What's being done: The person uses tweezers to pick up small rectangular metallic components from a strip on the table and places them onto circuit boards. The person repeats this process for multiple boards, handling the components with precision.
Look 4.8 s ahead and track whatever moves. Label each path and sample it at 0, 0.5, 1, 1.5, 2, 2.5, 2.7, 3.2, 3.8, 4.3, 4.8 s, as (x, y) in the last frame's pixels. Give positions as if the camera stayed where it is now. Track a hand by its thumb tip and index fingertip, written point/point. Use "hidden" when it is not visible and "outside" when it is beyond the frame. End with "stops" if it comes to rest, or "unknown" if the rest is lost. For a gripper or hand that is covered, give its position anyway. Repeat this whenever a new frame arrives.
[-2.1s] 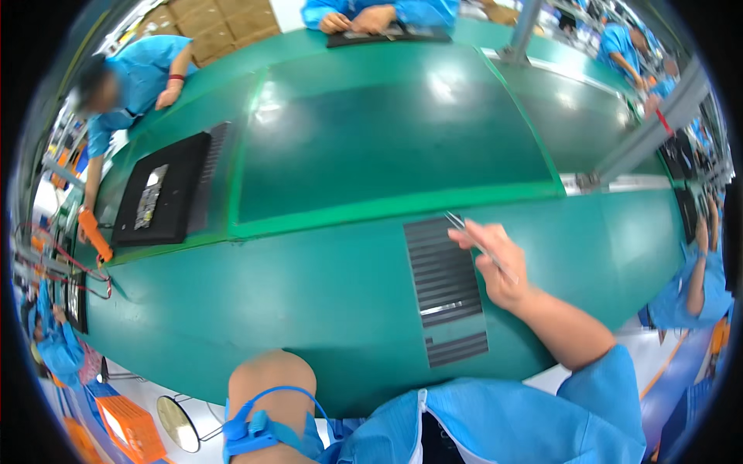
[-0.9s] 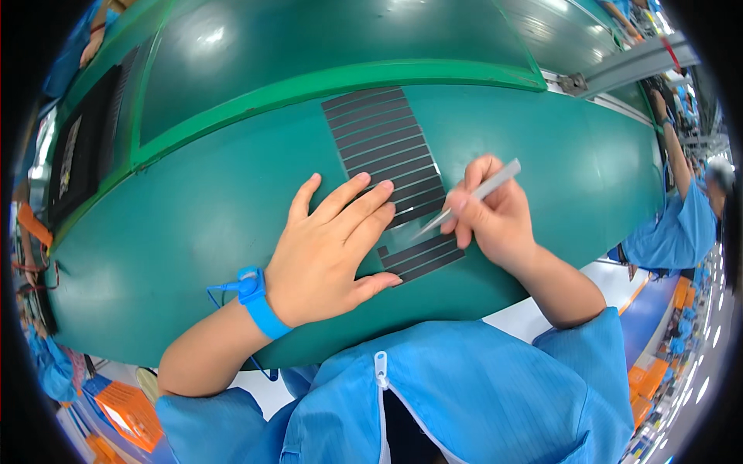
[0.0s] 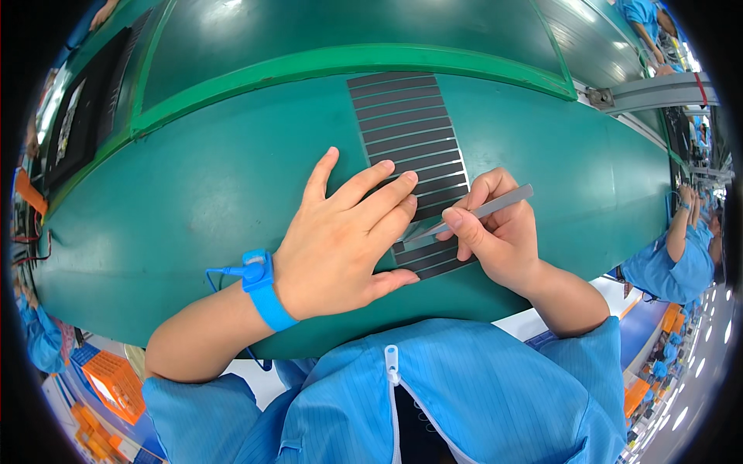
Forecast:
metal tweezers: (474, 215) (472, 216) (486, 206) (514, 118) (526, 125) (527, 124) (527, 129) (528, 125) (526, 127) (524, 126) (516, 121)
small dark square pad: (398, 247) (398, 248) (411, 248) (475, 129) (489, 134) (491, 131) (492, 139) (493, 140) (486, 144) (481, 141) (471, 137)
left hand: (404, 278)/(408, 209) (403, 278)/(407, 210) (400, 277)/(409, 207) (397, 287)/(428, 215) (394, 280)/(416, 219) (393, 274)/(420, 214) (397, 269)/(419, 213) (402, 266)/(423, 208) unknown
right hand: (451, 218)/(471, 204) (448, 218)/(467, 206) (483, 197)/(495, 190) (537, 98)/(526, 112) (542, 109)/(536, 116) (545, 108)/(539, 113) (543, 115)/(537, 116) (541, 109)/(531, 110) (534, 112)/(528, 109) (537, 109)/(530, 110) (526, 105)/(521, 101)

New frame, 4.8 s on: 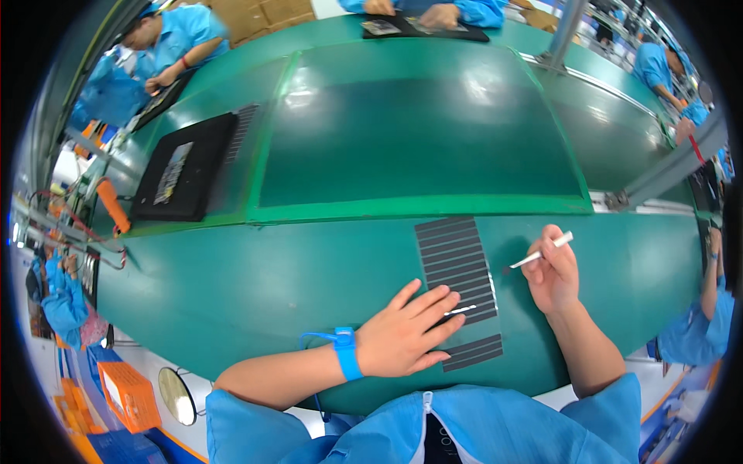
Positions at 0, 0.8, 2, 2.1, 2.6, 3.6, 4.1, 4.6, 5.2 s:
metal tweezers: (542, 252) (550, 240) (557, 216) (555, 218) (550, 242) (551, 231) stops
left hand: (442, 357)/(462, 318) (464, 345)/(473, 314) (467, 330)/(482, 309) (464, 329)/(478, 309) (450, 308)/(463, 279) (448, 306)/(461, 280) (448, 305)/(461, 282) (446, 306)/(460, 281) (449, 304)/(453, 298)
right hand: (550, 239)/(547, 235) (570, 222)/(559, 233) (570, 212)/(558, 204) (569, 213)/(556, 203) (566, 225)/(561, 234) (567, 223)/(555, 211) stops

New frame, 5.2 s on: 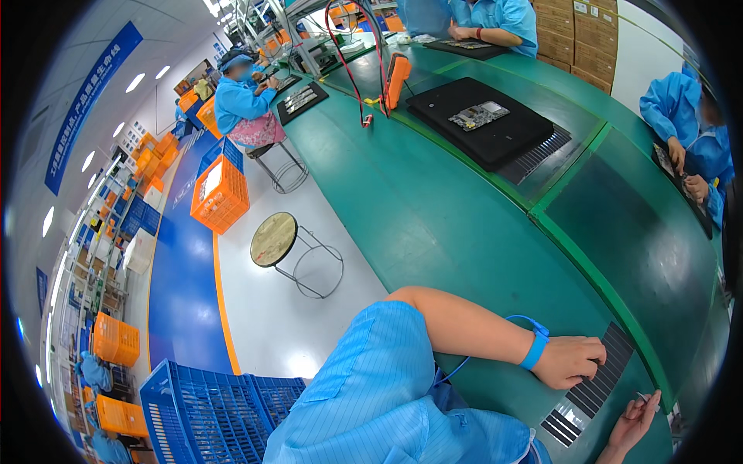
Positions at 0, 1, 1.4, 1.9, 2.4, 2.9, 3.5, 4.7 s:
left hand: (576, 381)/(584, 379) (579, 391)/(578, 383) (573, 385)/(572, 379) (568, 386)/(565, 374) (570, 384)/(588, 374) (572, 389)/(584, 378) (572, 386)/(590, 375) (575, 383)/(599, 371)

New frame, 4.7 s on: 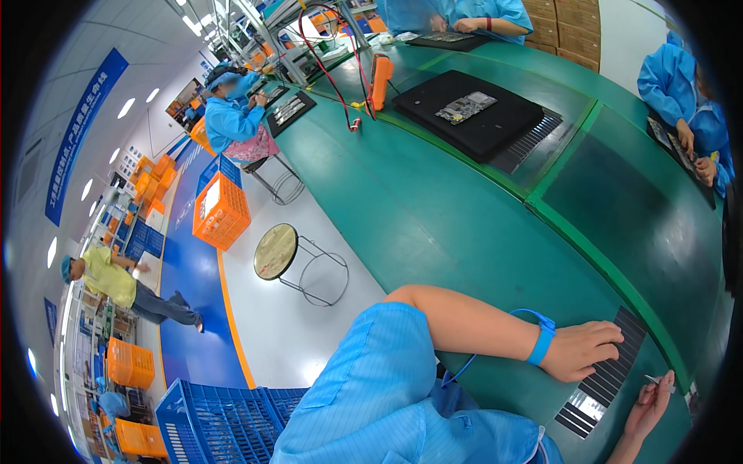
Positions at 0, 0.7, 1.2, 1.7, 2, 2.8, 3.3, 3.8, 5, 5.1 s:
metal tweezers: (658, 382) (658, 381) (655, 379) (655, 383) (656, 380) (663, 386) (660, 338) stops
black foam tray: (680, 159) (680, 159) (680, 159) (680, 159) (658, 218) (604, 294) (594, 299) stops
circuit board with silver shield: hidden hidden (705, 179) (705, 179) (690, 230) (640, 318) (632, 315) stops
circuit board with silver shield: hidden hidden (686, 167) (686, 167) (661, 221) (599, 301) (587, 295) stops
circuit board with silver shield: hidden hidden (671, 149) (671, 149) (638, 204) (570, 267) (557, 262) stops
small dark square pad: hidden hidden (634, 371) (635, 372) (635, 371) (642, 376) (630, 330) stops
left hand: (587, 372)/(611, 358) (586, 372)/(603, 361) (582, 366)/(603, 356) (609, 302)/(621, 281) (630, 249)/(637, 239) (537, 324)/(557, 318) (598, 376)/(619, 348) stops
right hand: (668, 379)/(667, 371) (667, 381)/(668, 369) (664, 374)/(664, 368) (665, 377)/(663, 373) (665, 374)/(664, 370) (676, 377)/(671, 382) (664, 326)/(665, 331) stops

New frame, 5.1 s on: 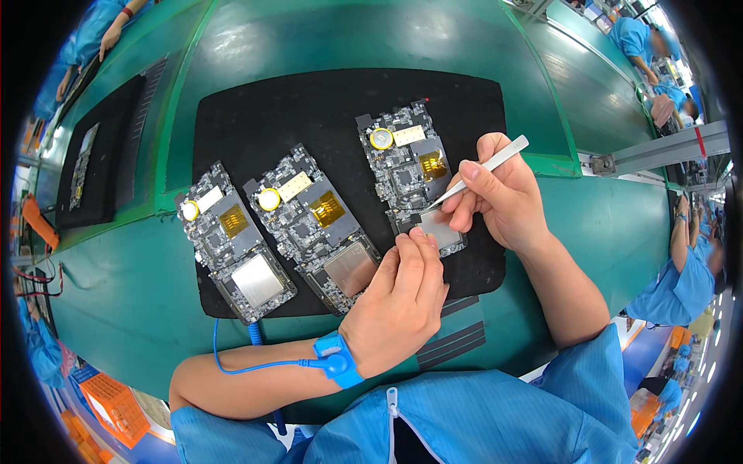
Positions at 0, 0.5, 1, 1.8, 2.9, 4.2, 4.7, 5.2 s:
metal tweezers: (478, 172) (478, 172) (485, 175) (486, 222) (517, 304) (532, 305) stops
left hand: (429, 287)/(424, 243) (429, 288)/(428, 244) (426, 283)/(430, 243) (426, 294)/(424, 252) (419, 388)/(425, 360) (444, 376)/(472, 340) stops
right hand: (471, 160)/(478, 156) (470, 160)/(479, 157) (474, 164)/(485, 159) (461, 220)/(484, 213) (512, 295)/(524, 290) (529, 297)/(538, 295) stops

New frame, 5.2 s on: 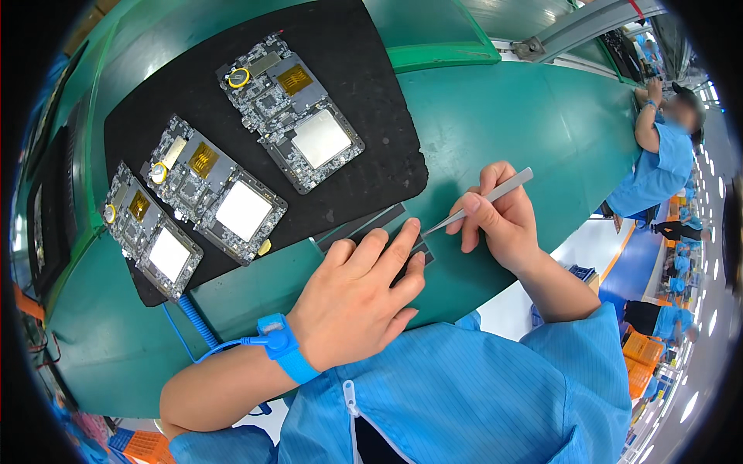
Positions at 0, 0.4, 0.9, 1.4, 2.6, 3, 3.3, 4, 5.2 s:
metal tweezers: (479, 203) (481, 204) (480, 203) (484, 204) (261, 138) (262, 139) (271, 152) (275, 194) (480, 213)
small dark square pad: hidden hidden (421, 240) (426, 242) (226, 215) (224, 216) stops
left hand: (404, 312)/(415, 265) (405, 311)/(417, 264) (406, 310)/(418, 263) (407, 309)/(421, 258) (308, 269)/(267, 229) (301, 264)/(268, 229) (294, 263)/(265, 230) (303, 271)/(268, 234) (384, 313)/(396, 271)
right hand: (471, 195)/(482, 191) (467, 198)/(480, 192) (468, 199)/(481, 191) (485, 193)/(494, 188) (242, 138)/(264, 121) (243, 138)/(263, 124) (259, 150)/(273, 128) (258, 202)/(270, 188) (472, 205)/(485, 200)

